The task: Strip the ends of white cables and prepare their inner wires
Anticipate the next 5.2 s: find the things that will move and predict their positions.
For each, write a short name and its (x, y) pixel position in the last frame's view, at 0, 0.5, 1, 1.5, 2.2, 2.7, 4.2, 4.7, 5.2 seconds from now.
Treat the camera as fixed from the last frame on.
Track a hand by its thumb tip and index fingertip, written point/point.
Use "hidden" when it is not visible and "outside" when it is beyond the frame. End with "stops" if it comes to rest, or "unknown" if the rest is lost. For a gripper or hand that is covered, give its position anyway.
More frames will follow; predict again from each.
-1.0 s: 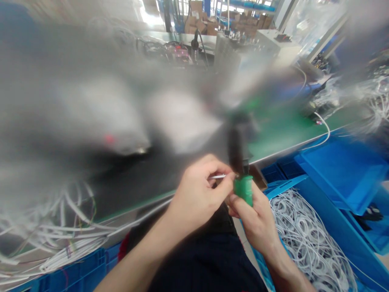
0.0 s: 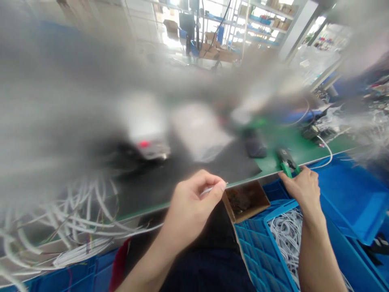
coiled white cable: (152, 229) (126, 236) (116, 239) (120, 244) (148, 230) (144, 227) (142, 230) (139, 231) (168, 216)
clear plastic connector plug: hidden hidden hidden (213, 178) (220, 223) (211, 221) (205, 226) (200, 228) (173, 203)
left hand: (224, 183)/(224, 191) (198, 187)/(201, 200) (190, 193)/(192, 207) (191, 199)/(193, 212) (209, 222)/(211, 241) (202, 225)/(207, 240) (202, 230)/(203, 234) (199, 232)/(196, 235) (165, 225)/(160, 232)
right hand: (280, 171)/(301, 167) (250, 157)/(251, 153) (219, 146)/(219, 147) (213, 177)/(217, 175) (226, 222)/(221, 219) (214, 224)/(212, 219) (211, 229)/(203, 223) (204, 232)/(197, 227) (167, 263)/(167, 223)

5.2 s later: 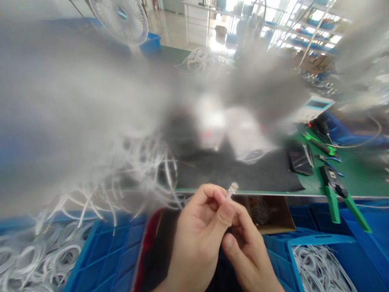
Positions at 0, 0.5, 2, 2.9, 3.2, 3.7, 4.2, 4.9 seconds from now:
coiled white cable: (229, 197) (215, 235) (184, 210) (183, 209) (183, 209) (183, 198) (184, 197) (186, 215)
clear plastic connector plug: (233, 188) (219, 183) (186, 159) hidden hidden hidden hidden (212, 171)
left hand: (233, 203)/(227, 207) (197, 184)/(209, 183) (192, 218)/(205, 228) (186, 217)/(195, 224) (185, 216)/(195, 222) (184, 207)/(194, 213) (184, 207)/(194, 212) (212, 243)/(221, 249)
right hand: (225, 235)/(222, 204) (224, 217)/(215, 223) (186, 172)/(186, 178) (185, 167)/(184, 173) (185, 166)/(185, 173) (184, 160)/(183, 168) (185, 160)/(184, 167) (210, 186)/(217, 196)

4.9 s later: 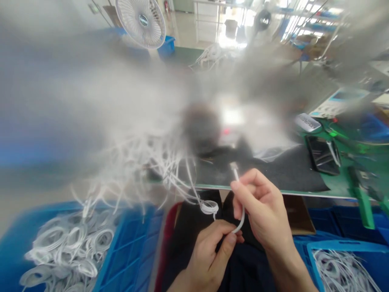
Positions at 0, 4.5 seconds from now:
left hand: (233, 236)/(242, 242) (164, 113)/(159, 107)

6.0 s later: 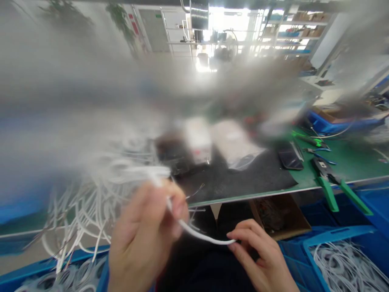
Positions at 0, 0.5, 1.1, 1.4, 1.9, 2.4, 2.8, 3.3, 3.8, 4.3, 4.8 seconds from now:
coiled white cable: (146, 173) (203, 185) (203, 185) (202, 185) stops
left hand: (163, 189)/(171, 202) (195, 204)/(197, 207) (192, 214)/(185, 205) (218, 230)/(223, 224) (225, 226)/(227, 225) (222, 225)/(225, 231) (222, 226)/(224, 232) (226, 233)/(227, 239) (227, 236)/(229, 243) (228, 240)/(230, 246) (229, 242)/(230, 248)
right hand: (233, 244)/(227, 243) (254, 227)/(248, 210) (239, 223)/(239, 221) (226, 236)/(227, 237) (221, 237)/(222, 242) (219, 243)/(211, 236) (237, 225)/(234, 220) (232, 226)/(231, 228) (233, 227)/(232, 233) (234, 233)/(233, 237) (233, 236)/(234, 239)

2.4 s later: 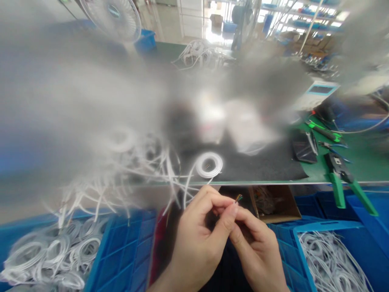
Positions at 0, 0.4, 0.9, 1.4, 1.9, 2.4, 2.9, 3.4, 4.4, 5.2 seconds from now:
left hand: (232, 207)/(235, 214) (230, 208)/(233, 215) (234, 216)/(235, 222) (235, 219)/(237, 226) (236, 222)/(237, 229) (236, 224)/(238, 230) (235, 219)/(239, 227) (232, 216)/(238, 222) (228, 216)/(231, 218) (227, 216)/(232, 219)
right hand: (225, 224)/(218, 217) (248, 209)/(247, 204) (242, 210)/(243, 212) (242, 211)/(243, 217) (242, 217)/(243, 221) (243, 219)/(244, 224) (243, 213)/(243, 218) (244, 223)/(245, 219) (248, 216)/(240, 204) (247, 222)/(242, 208)

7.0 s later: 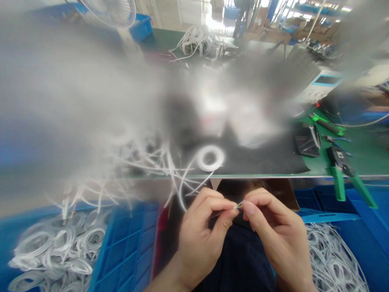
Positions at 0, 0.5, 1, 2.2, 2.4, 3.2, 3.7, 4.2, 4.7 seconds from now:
left hand: (230, 211)/(234, 213) (233, 212)/(234, 216) (229, 213)/(234, 213) (232, 206)/(236, 209) (232, 203)/(238, 206) (227, 201)/(230, 207) stops
right hand: (245, 204)/(247, 216) (242, 201)/(243, 213) (247, 211)/(244, 204) (240, 210)/(240, 213) (239, 210)/(237, 213) (234, 208)/(235, 215) (232, 203)/(233, 211) (237, 204)/(238, 210) (238, 199)/(239, 205)

